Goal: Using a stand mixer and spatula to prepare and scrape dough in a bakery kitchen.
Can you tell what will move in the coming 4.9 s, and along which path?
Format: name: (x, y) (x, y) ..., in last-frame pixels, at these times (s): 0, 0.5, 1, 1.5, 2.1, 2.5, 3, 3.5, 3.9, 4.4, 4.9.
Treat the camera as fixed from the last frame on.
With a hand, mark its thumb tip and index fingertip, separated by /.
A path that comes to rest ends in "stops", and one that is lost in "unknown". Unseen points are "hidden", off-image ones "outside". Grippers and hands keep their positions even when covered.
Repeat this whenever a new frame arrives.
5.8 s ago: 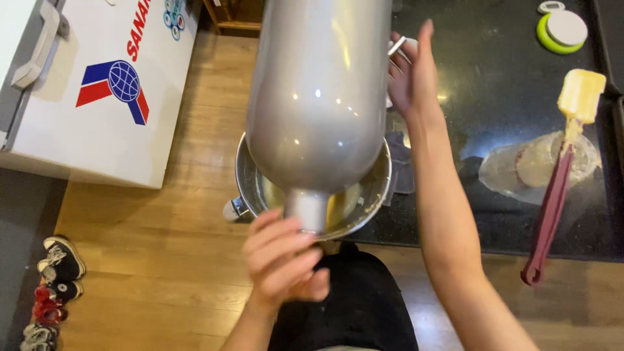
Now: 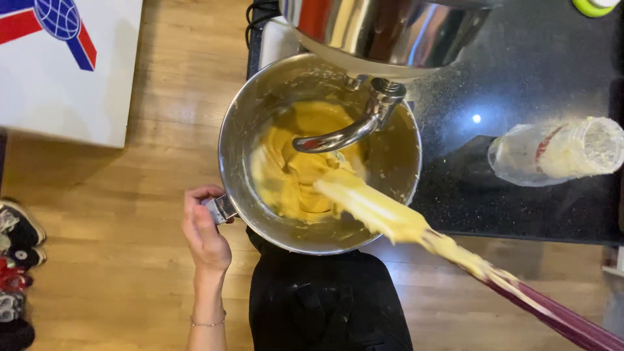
spatula with maroon handle: hidden hidden hidden (409, 230) (396, 220) (353, 195) (361, 205) (349, 217) (340, 225) (332, 175) (314, 199)
steel mixing bowl with handle: (320, 154) (334, 149) (336, 149) (340, 152) (329, 155) (338, 161) (347, 163) (337, 164) (326, 152) (344, 143) (332, 147)
left hand: (199, 206)/(219, 192) (206, 209)/(226, 191) (209, 207)/(230, 190) (217, 211)/(235, 194) (209, 220)/(229, 200) (210, 225)/(234, 198) (220, 231)/(249, 201) (217, 231)/(244, 202) (213, 222)/(234, 194) (226, 223)/(246, 190) (221, 209)/(244, 186)

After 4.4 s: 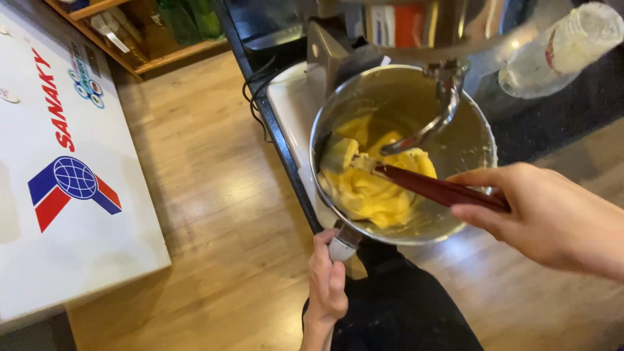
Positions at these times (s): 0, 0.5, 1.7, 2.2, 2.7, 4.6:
spatula with maroon handle: (414, 181) (413, 207) (475, 101) (489, 103) (505, 106) (527, 228)
steel mixing bowl with handle: (402, 154) (391, 163) (378, 168) (383, 163) (394, 167) (381, 162)
left hand: (338, 265)/(333, 231) (327, 255)/(328, 229) (319, 263)/(308, 235) (319, 256)/(312, 229) (319, 253)/(325, 228) (354, 252)/(331, 229)
right hand: (457, 215)/(455, 189) (493, 235)/(466, 190) (568, 69)/(516, 51) unknown

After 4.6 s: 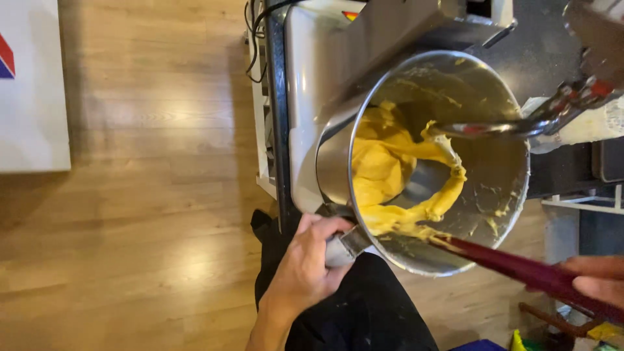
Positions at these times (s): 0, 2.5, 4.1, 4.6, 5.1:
spatula with maroon handle: (487, 257) (551, 150) hidden hidden hidden
steel mixing bowl with handle: (429, 164) (436, 166) (481, 190) (484, 184) (484, 184)
left hand: (354, 253)/(344, 223) (359, 246)/(349, 214) (396, 240)/(400, 227) (333, 249)/(334, 237) (320, 240)/(322, 231)
right hand: (567, 286)/(543, 292) outside unknown

